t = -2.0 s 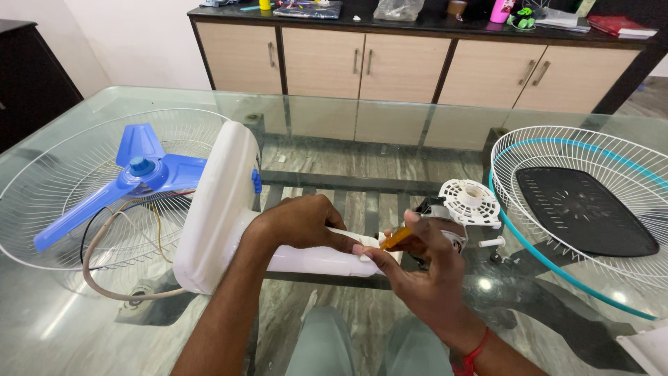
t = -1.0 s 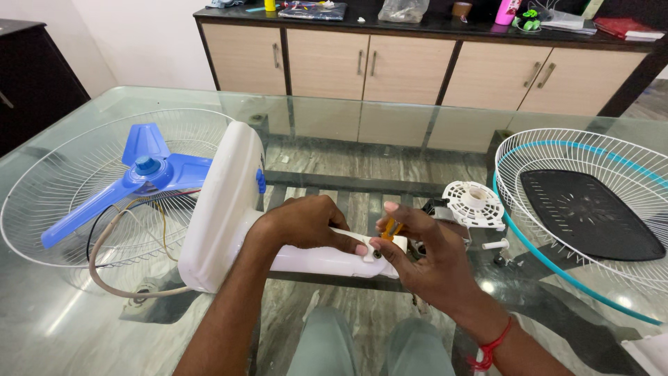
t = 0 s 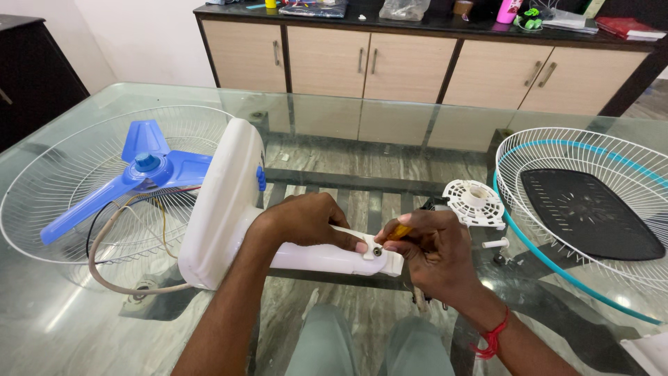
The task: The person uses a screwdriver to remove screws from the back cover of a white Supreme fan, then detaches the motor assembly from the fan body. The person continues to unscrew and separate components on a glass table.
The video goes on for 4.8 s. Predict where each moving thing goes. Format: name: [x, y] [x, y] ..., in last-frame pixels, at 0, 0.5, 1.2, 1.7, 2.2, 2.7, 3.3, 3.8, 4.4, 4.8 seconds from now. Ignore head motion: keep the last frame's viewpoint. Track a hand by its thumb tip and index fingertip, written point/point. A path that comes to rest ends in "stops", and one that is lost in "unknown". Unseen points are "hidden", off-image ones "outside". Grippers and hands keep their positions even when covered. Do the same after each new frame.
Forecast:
white fan body: [239, 223] [239, 222] [236, 229] [231, 237] stops
orange-handled screwdriver: [398, 233] [394, 233] [397, 230] [391, 244] [390, 245] [394, 245] [389, 243] [388, 249] [390, 254] [394, 251]
left hand: [361, 256]/[333, 243] [360, 256]/[333, 242] [360, 265]/[323, 251] [346, 291]/[334, 269] [350, 284]/[359, 258] [345, 282]/[359, 257] [379, 227]/[402, 183] [387, 241]/[401, 227] [387, 257]/[396, 232] [387, 255]/[395, 236]
right hand: [391, 242]/[406, 217] [376, 249]/[400, 213] [388, 247]/[392, 217] [382, 276]/[386, 219] [374, 268]/[388, 219] [376, 266]/[382, 217] [373, 268]/[381, 253] [375, 272]/[377, 257] [381, 272]/[374, 265] [370, 270]/[387, 251]

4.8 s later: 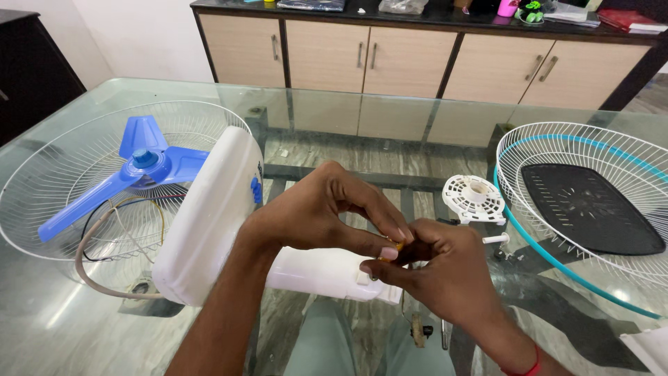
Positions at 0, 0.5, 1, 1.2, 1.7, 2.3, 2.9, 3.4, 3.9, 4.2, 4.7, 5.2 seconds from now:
left hand: [388, 254]/[396, 235] [390, 257]/[399, 242] [394, 261]/[376, 242] [394, 259]/[375, 240] [406, 262]/[368, 231] [387, 251]/[422, 237] [393, 248]/[413, 239] [392, 255]/[409, 244] [398, 262]/[413, 242] [396, 260]/[409, 237] [398, 260]/[406, 229] [409, 268]/[414, 231]
right hand: [370, 269]/[387, 249] [375, 271]/[377, 250] [382, 275]/[386, 253] [377, 279]/[387, 252] [381, 274]/[382, 259] [381, 269]/[379, 255] [368, 280]/[378, 248] [374, 275]/[380, 253] [383, 272]/[376, 264] [381, 275]/[372, 261] [372, 270]/[380, 249] [384, 275]/[383, 264]

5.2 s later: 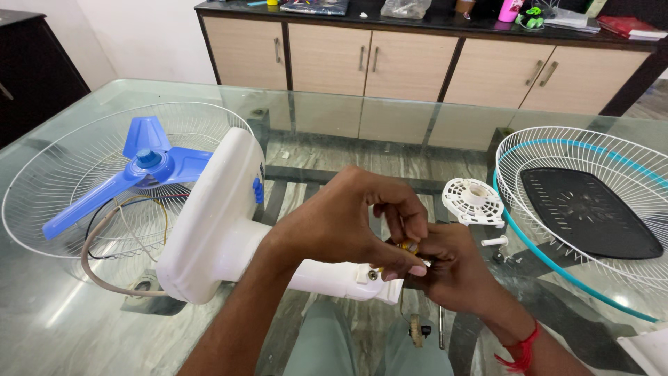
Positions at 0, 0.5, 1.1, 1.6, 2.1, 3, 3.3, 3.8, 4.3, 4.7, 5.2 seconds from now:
orange-handled screwdriver: [402, 252] [387, 257] [391, 257] [396, 250] [394, 254] [409, 265] [395, 270] [392, 270] [398, 264] [411, 257] [394, 264]
left hand: [415, 271]/[420, 234] [396, 250]/[428, 236] [406, 251]/[443, 196] [415, 259]/[443, 208] [407, 248]/[425, 232] [416, 285]/[436, 255] [417, 269]/[434, 253] [416, 270]/[401, 243] [416, 268]/[367, 228] [426, 279]/[443, 249] [410, 261]/[423, 253]
right hand: [388, 278]/[387, 267] [383, 277]/[379, 245] [377, 270]/[395, 258] [385, 272]/[391, 259] [388, 271]/[388, 256] [386, 287]/[393, 259] [390, 281]/[389, 263] [389, 289]/[391, 269] [380, 282]/[390, 264] [395, 283]/[390, 266] [386, 292]/[394, 256]

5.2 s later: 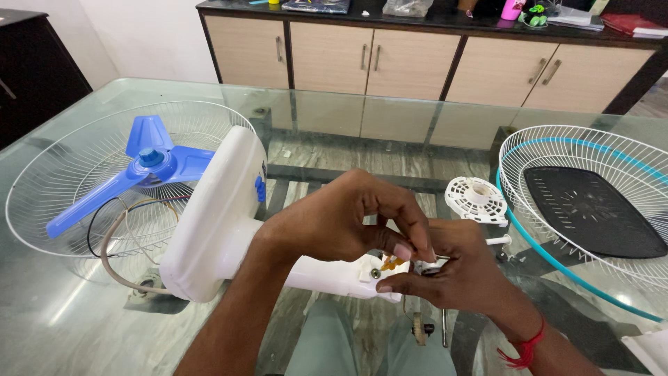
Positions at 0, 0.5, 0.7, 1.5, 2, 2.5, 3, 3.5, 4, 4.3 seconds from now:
orange-handled screwdriver: [395, 261] [395, 264] [396, 268] [398, 252] [403, 263] [403, 264] [392, 260] [407, 247] [396, 250] [397, 251]
left hand: [410, 258]/[423, 250] [421, 272]/[424, 254] [420, 277]/[422, 253] [413, 256]/[401, 225] [335, 311]/[336, 276] [337, 309]/[340, 278] stops
right hand: [386, 289]/[394, 253] [386, 284]/[394, 261] [395, 286]/[391, 264] [395, 260]/[398, 217] [416, 244]/[434, 246] [437, 241]/[427, 266] [399, 249]/[427, 274] [455, 215]/[422, 226] [410, 216]/[426, 260] [409, 213]/[424, 257]

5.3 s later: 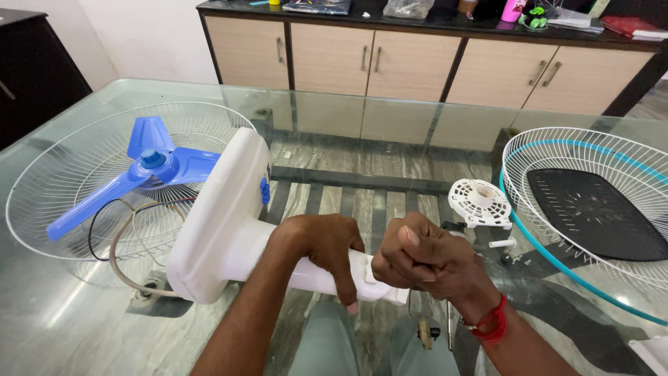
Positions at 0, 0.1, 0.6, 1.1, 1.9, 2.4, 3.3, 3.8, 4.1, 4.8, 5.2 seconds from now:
orange-handled screwdriver: [401, 253] [400, 250] [394, 260] [411, 239] [394, 250] [393, 248] [408, 245] [393, 247] [397, 259] [412, 249] [393, 246]
right hand: [414, 229]/[436, 273] [415, 222]/[428, 269] [432, 205]/[407, 248] [419, 203]/[425, 247] [408, 229]/[410, 262] [416, 221]/[391, 242] [415, 227]/[424, 258] [416, 205]/[398, 221] [434, 216]/[427, 235] [423, 211]/[427, 256] [413, 205]/[385, 223]

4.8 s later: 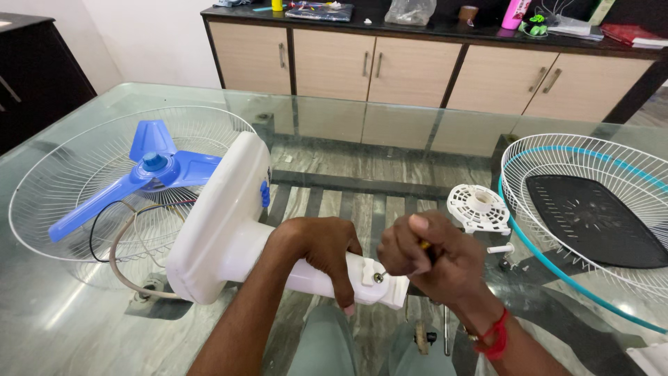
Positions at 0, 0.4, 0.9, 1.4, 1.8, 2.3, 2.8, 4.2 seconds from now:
orange-handled screwdriver: [413, 251] [395, 248] [401, 261] [403, 254] [399, 255] [397, 258] [414, 252] [408, 254]
right hand: [424, 213]/[428, 258] [414, 207]/[386, 225] [431, 212]/[424, 257] [419, 219]/[419, 254] [449, 206]/[419, 231] [402, 231]/[425, 265] [456, 198]/[429, 228] [451, 226]/[417, 229]

